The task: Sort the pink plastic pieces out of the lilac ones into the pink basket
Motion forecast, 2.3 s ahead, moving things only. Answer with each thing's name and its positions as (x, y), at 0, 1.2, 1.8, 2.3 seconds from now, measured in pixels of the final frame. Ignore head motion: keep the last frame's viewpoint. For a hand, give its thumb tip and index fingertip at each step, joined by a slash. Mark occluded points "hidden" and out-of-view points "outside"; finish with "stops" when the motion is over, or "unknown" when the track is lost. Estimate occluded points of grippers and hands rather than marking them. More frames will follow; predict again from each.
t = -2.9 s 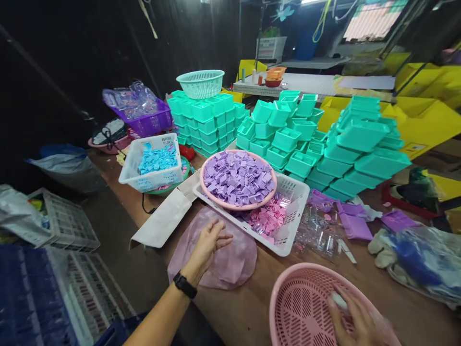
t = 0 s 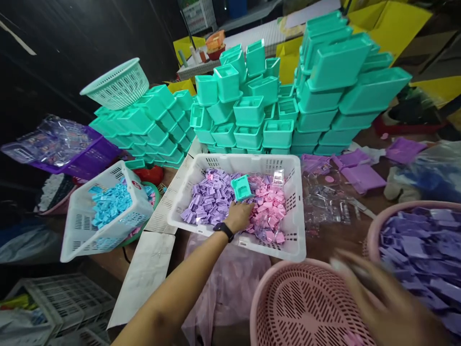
handful of pink plastic pieces: hidden (267, 206) (262, 198) (303, 310)
left hand: (247, 217)/(252, 211) (256, 217)/(264, 209) (256, 211)/(257, 206) (248, 221)/(255, 221)
right hand: (338, 276)/(334, 251) (278, 211)/(266, 202) (262, 205)/(254, 193) (320, 296)/(304, 274)

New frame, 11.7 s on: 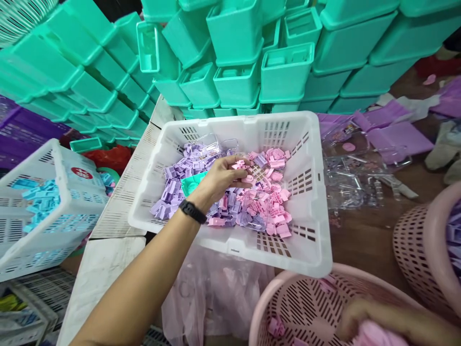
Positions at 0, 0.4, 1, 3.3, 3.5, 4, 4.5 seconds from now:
handful of pink plastic pieces: (313, 244) (370, 328) (370, 328) hidden hidden hidden hidden
handful of pink plastic pieces: (240, 167) (233, 186) (300, 339) hidden hidden hidden hidden
handful of pink plastic pieces: hidden hidden hidden (258, 204) (259, 207) (289, 221) outside
left hand: (249, 174)/(250, 166) (245, 194)/(245, 184) (267, 233)/(279, 225) (241, 199)/(249, 196) (243, 206)/(255, 198) (249, 198)/(256, 188) outside

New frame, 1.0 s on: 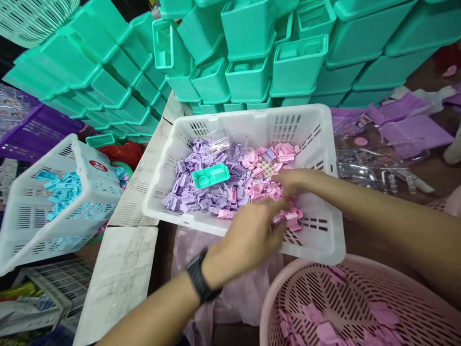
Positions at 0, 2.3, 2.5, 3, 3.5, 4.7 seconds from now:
handful of pink plastic pieces: hidden (266, 198) (267, 201) (301, 210) outside hidden
left hand: (278, 223)/(289, 216) (250, 193)/(257, 191) (252, 200)/(263, 192) (259, 190)/(267, 180) outside (264, 205)/(267, 201)

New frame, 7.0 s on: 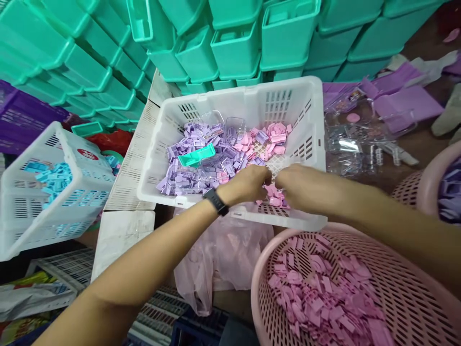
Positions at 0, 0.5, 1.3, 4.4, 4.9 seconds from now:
left hand: (263, 195)/(270, 192) (252, 194)/(257, 195) (257, 186)/(265, 174) (250, 182)/(260, 170) (240, 153)/(248, 150)

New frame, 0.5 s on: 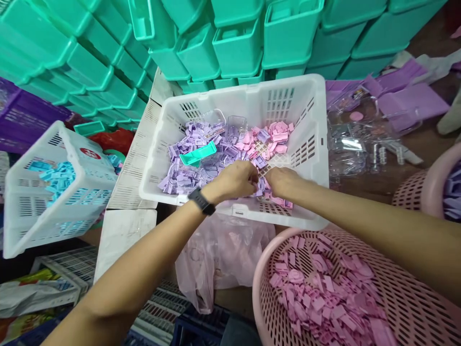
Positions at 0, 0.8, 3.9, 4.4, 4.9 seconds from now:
left hand: (253, 193)/(258, 194) (259, 185)/(266, 173) (252, 181)/(261, 169) (241, 152)/(249, 149) (256, 145)/(256, 134)
right hand: (276, 195)/(270, 187) (274, 196)/(268, 192) (270, 181)/(261, 185) stops

